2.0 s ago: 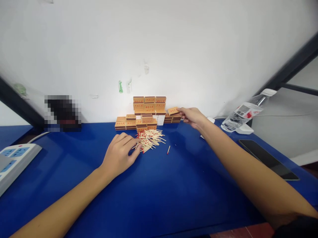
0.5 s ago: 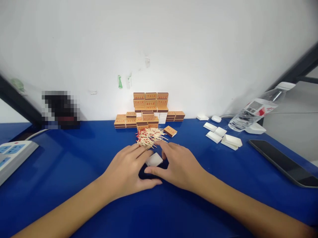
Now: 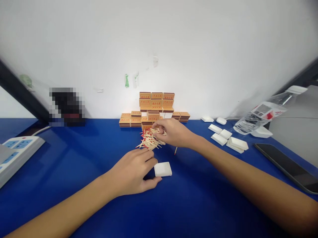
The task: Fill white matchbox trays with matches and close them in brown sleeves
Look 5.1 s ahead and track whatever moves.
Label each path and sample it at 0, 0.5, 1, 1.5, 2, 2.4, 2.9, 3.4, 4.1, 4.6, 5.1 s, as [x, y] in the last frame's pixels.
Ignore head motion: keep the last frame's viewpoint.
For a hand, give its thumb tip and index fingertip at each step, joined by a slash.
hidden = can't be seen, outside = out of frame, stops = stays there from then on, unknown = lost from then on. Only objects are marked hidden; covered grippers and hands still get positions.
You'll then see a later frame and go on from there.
white matchbox tray: [163, 169] [164, 170] [158, 160] [157, 158] [158, 158] [159, 158] [161, 161] stops
bunch of red-tipped matches: hidden [152, 134] [157, 129] [158, 149] [158, 159] [159, 159] [161, 162] stops
left hand: [159, 175]/[154, 169] [160, 179]/[154, 170] [155, 166]/[152, 160] [154, 164]/[151, 157] [155, 163]/[155, 152] [155, 164]/[154, 154] [157, 166]/[155, 158] [159, 168]/[154, 160] [163, 171]/[155, 163] [162, 171]/[154, 162] [160, 170]/[153, 162]
right hand: [156, 134]/[155, 132] [151, 136]/[155, 136] [156, 131]/[159, 134] [160, 152]/[162, 155] [165, 156]/[163, 154] [165, 151]/[163, 151] [162, 154]/[157, 154] [167, 159]/[166, 162] [169, 155]/[172, 159] [173, 152]/[166, 152] [163, 154]/[163, 156]

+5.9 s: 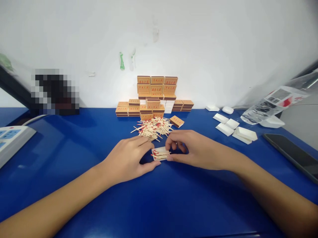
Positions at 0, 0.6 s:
right hand: [168, 158]/[170, 154] [162, 153]/[162, 155]

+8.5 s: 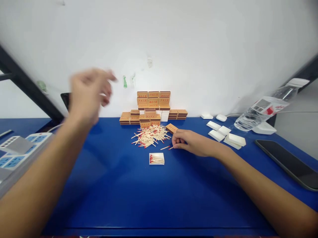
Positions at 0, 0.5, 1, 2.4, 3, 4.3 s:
red-tipped match: [172, 147] [163, 148] [160, 147] hidden hidden hidden
left hand: [129, 92]/[133, 104] [153, 165]/[151, 154] [158, 170]/[144, 161] [156, 164]/[156, 158] [156, 166]/[156, 158] [154, 167]/[155, 159]
right hand: [174, 145]/[176, 148] [163, 146]/[163, 148] [160, 147]/[164, 153] [159, 157]/[160, 162] [158, 160]/[163, 163] [157, 160]/[156, 164]

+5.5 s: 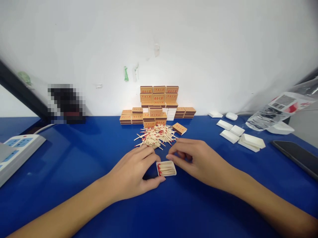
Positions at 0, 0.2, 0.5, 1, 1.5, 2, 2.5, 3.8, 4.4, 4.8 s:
white matchbox tray: [166, 169] [165, 171] [165, 174] [162, 167] [169, 181] [164, 169] [162, 166] [166, 172] [163, 168] [168, 177]
few red-tipped matches: hidden hidden hidden hidden [156, 150] [162, 154] [161, 163] hidden hidden hidden
left hand: [163, 177]/[159, 166] [163, 181]/[157, 169] [161, 184]/[154, 172] [159, 175]/[155, 166] [163, 192]/[160, 177] [160, 177]/[155, 168] [159, 174]/[154, 166] [160, 180]/[156, 171] [160, 175]/[156, 168] [163, 185]/[159, 174]
right hand: [169, 156]/[172, 160] [166, 149]/[168, 147] [165, 146]/[166, 147] [169, 165]/[170, 167] [159, 151]/[157, 150] [167, 151]/[170, 154] [167, 159]/[168, 161] [162, 150]/[162, 151] [171, 142]/[173, 147] [167, 144]/[171, 146]

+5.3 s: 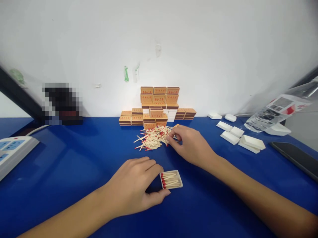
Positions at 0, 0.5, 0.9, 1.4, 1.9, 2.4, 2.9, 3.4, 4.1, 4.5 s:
white matchbox tray: [171, 179] [170, 179] [162, 166] [163, 164] [162, 165] [163, 167] [162, 162] [158, 162] [161, 165] [163, 169]
few red-tipped matches: hidden [163, 139] [165, 142] [162, 160] [163, 150] [162, 162] hidden hidden hidden hidden
left hand: [166, 189]/[161, 178] [165, 189]/[161, 178] [165, 181]/[151, 172] [158, 170]/[154, 164] [163, 176]/[150, 168] [166, 182]/[152, 176] [156, 168]/[156, 163] [160, 169]/[154, 160] [159, 172]/[159, 163] [170, 193]/[151, 176]
right hand: [169, 137]/[172, 142] [167, 141]/[169, 143] [167, 142]/[172, 146] [165, 161]/[169, 164] [164, 153]/[168, 159] [163, 152]/[173, 164] [169, 153]/[164, 156] [167, 157]/[162, 156] [174, 148]/[171, 148] [171, 148]/[175, 154]

